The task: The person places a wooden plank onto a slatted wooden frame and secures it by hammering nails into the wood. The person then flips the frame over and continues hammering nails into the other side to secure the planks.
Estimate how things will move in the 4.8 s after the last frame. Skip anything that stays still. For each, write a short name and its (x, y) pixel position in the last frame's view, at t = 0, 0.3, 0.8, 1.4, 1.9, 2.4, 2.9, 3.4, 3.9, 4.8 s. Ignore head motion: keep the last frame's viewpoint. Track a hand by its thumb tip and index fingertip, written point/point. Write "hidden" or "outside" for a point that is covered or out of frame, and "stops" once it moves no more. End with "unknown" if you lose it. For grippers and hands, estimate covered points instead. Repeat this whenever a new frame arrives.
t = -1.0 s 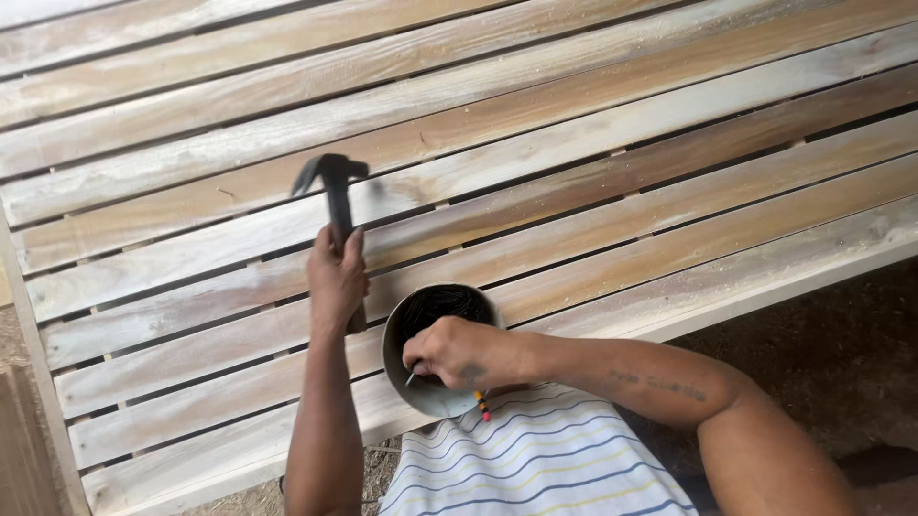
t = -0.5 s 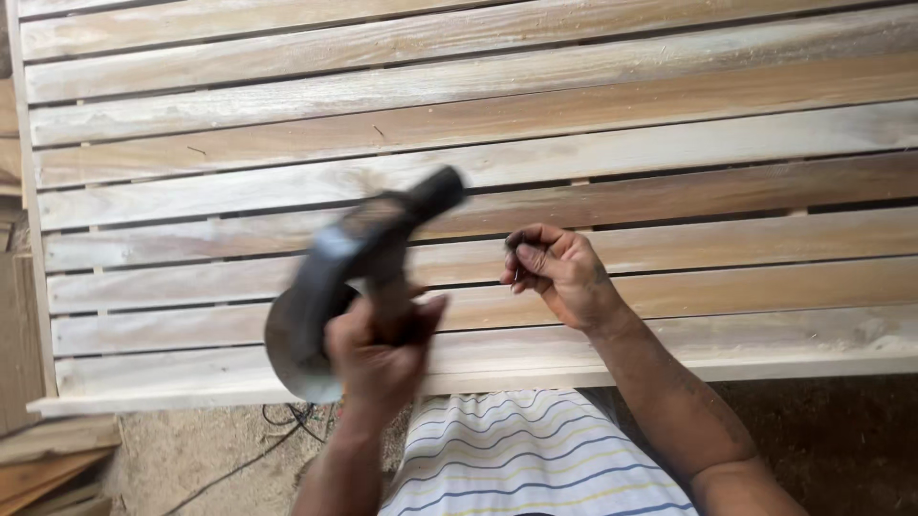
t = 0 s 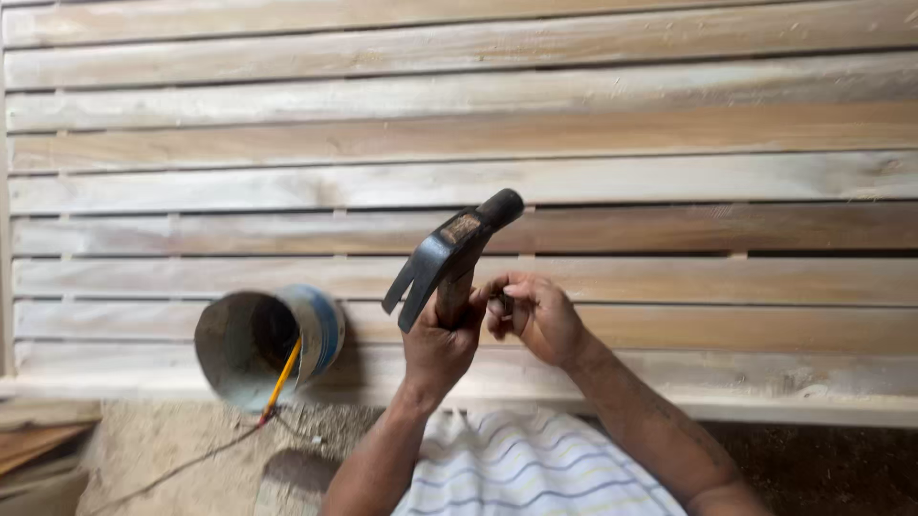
claw hammer: (456, 258) (467, 214) (486, 153) (510, 149) (492, 218) (568, 224) (694, 171) (752, 143) (740, 148) (873, 161)
handful of nails: (502, 302) (514, 255) (550, 142) (549, 139) (580, 217) (678, 282) (765, 120) (756, 122) (794, 111) (852, 246)
single steel nail: hidden hidden (527, 129) (541, 135) (547, 124) stops
single steel nail: hidden hidden hidden hidden hidden hidden (748, 122) (738, 133) (768, 124) (768, 124)
left hand: (495, 295)/(493, 295) (498, 247)/(494, 249) (498, 205)/(469, 154) (509, 211)/(493, 185) (499, 262)/(488, 248) (579, 264)/(570, 251) (705, 219)/(687, 207) (748, 197)/(736, 168) (745, 203)/(727, 198) (905, 229)/(868, 228)
right hand: (508, 289)/(485, 294) (512, 256)/(501, 259) (537, 137)/(534, 130) (529, 134)/(528, 126) (584, 210)/(572, 206) (689, 264)/(677, 265) (746, 115)/(744, 109) (728, 124)/(733, 113) (807, 85)/(773, 88) (859, 249)/(847, 236)

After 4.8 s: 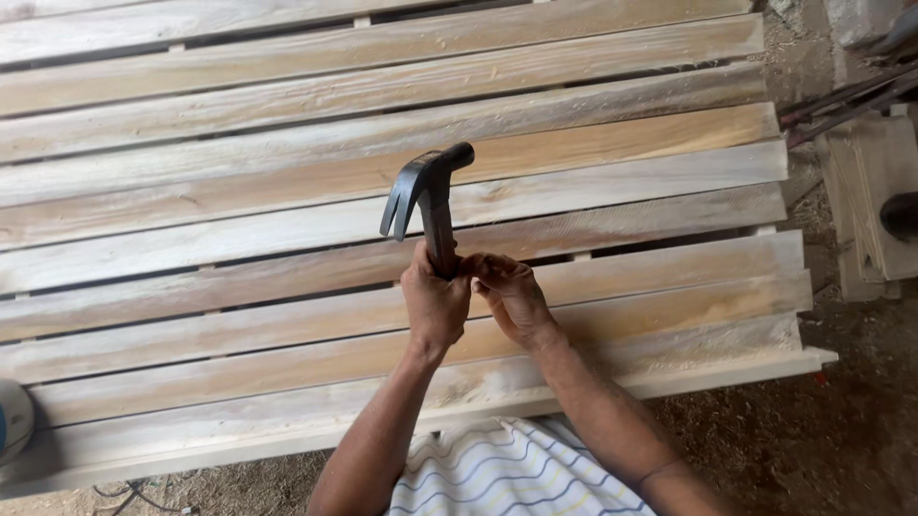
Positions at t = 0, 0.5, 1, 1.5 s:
claw hammer: (435, 205) (537, 171) (566, 152) (448, 290)
handful of nails: (480, 269) (582, 146) stops
left hand: (473, 258)/(447, 260) (553, 217)/(523, 183) (569, 198)/(548, 161) (441, 307)/(422, 294)
right hand: (482, 271)/(479, 261) (561, 137)/(560, 133) (559, 148)/(560, 141) (575, 146)/(576, 138)

